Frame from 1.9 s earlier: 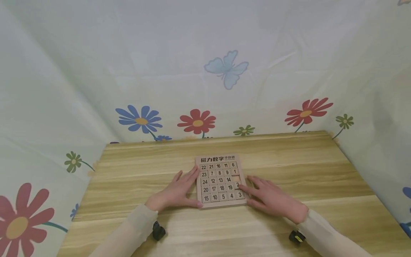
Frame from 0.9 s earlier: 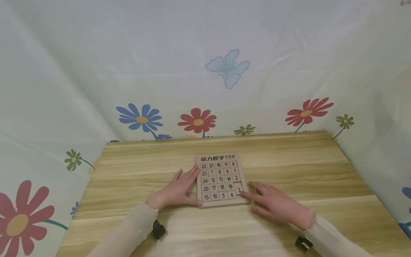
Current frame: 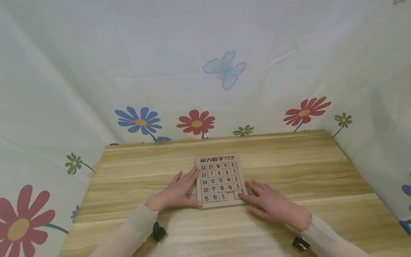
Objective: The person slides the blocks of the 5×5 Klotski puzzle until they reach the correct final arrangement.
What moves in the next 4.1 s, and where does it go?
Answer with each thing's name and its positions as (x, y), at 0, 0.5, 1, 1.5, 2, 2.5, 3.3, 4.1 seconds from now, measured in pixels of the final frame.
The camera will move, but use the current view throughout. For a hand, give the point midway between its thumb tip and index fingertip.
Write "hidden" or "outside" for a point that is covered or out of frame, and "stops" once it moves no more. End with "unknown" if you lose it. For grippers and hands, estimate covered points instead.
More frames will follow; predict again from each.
wooden number tile 5: (223, 196) (223, 197) (231, 195) stops
wooden number tile 10: (215, 197) (215, 197) (215, 197) (216, 197) (223, 196) stops
wooden number tile 15: (206, 198) (206, 198) (206, 198) (206, 198) (206, 198) (207, 199) hidden (214, 198)
wooden number tile 20: (205, 190) (205, 190) (205, 190) (205, 190) (205, 190) (205, 190) (206, 191) (206, 199)
right hand: (237, 200) (224, 202) (230, 201) (215, 202) (222, 201) (208, 203) (203, 198) (201, 193)

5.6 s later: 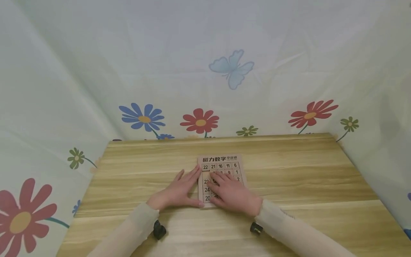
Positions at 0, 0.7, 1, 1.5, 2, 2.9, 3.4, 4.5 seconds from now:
right hand: (204, 188) (203, 182) (209, 174) (203, 174) (213, 172) (218, 172) (227, 171) (233, 177)

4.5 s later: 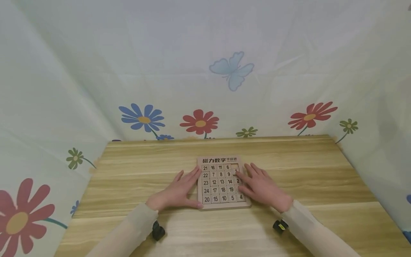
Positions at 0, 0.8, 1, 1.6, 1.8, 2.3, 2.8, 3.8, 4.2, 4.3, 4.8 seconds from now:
wooden number tile 3: hidden (240, 189) (240, 189) (239, 188) (238, 182) stops
wooden number tile 4: (241, 197) (241, 197) (241, 197) (241, 197) (241, 197) (241, 197) (240, 189) stops
right hand: (233, 178) (235, 185) (234, 181) (239, 196) (237, 189) (240, 201) (239, 195) (232, 205) (227, 206) (231, 205) (223, 204)

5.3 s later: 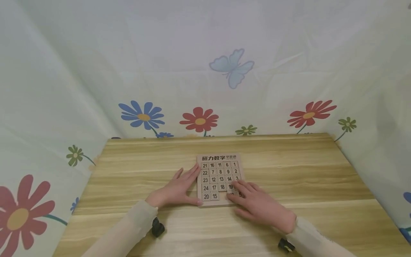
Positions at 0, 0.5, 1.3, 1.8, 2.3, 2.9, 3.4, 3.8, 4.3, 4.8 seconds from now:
wooden number tile 15: (215, 196) (222, 196) stops
wooden number tile 20: (206, 197) (206, 197) (214, 196) hidden hidden (215, 196) stops
wooden number tile 24: (205, 188) (205, 188) (205, 188) (206, 188) (207, 189) (207, 197) stops
right hand: (225, 200) (220, 202) (213, 203) (205, 198) (205, 198) (205, 199) (204, 185) (205, 187) (204, 180) (203, 176)

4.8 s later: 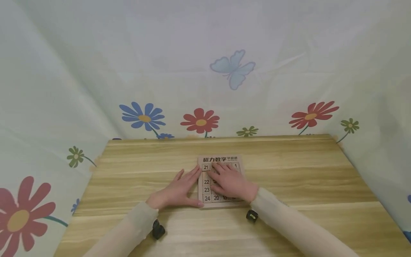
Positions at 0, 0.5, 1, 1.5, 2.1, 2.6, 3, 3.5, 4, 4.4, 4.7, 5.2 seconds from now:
right hand: (204, 177) (203, 179) (210, 173) (204, 173) (212, 172) (222, 172) (219, 173) (229, 172) (224, 174) (234, 179) (232, 174) (235, 187)

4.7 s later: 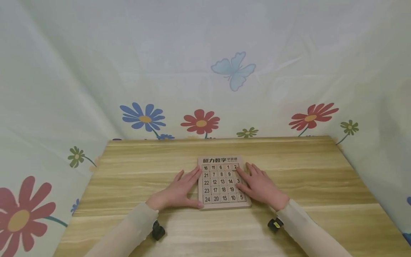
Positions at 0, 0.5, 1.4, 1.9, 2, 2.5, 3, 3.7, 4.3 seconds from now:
right hand: (232, 175) (234, 188) (238, 196) (237, 191) (238, 196) (240, 197) (233, 205) (225, 206) (226, 205)

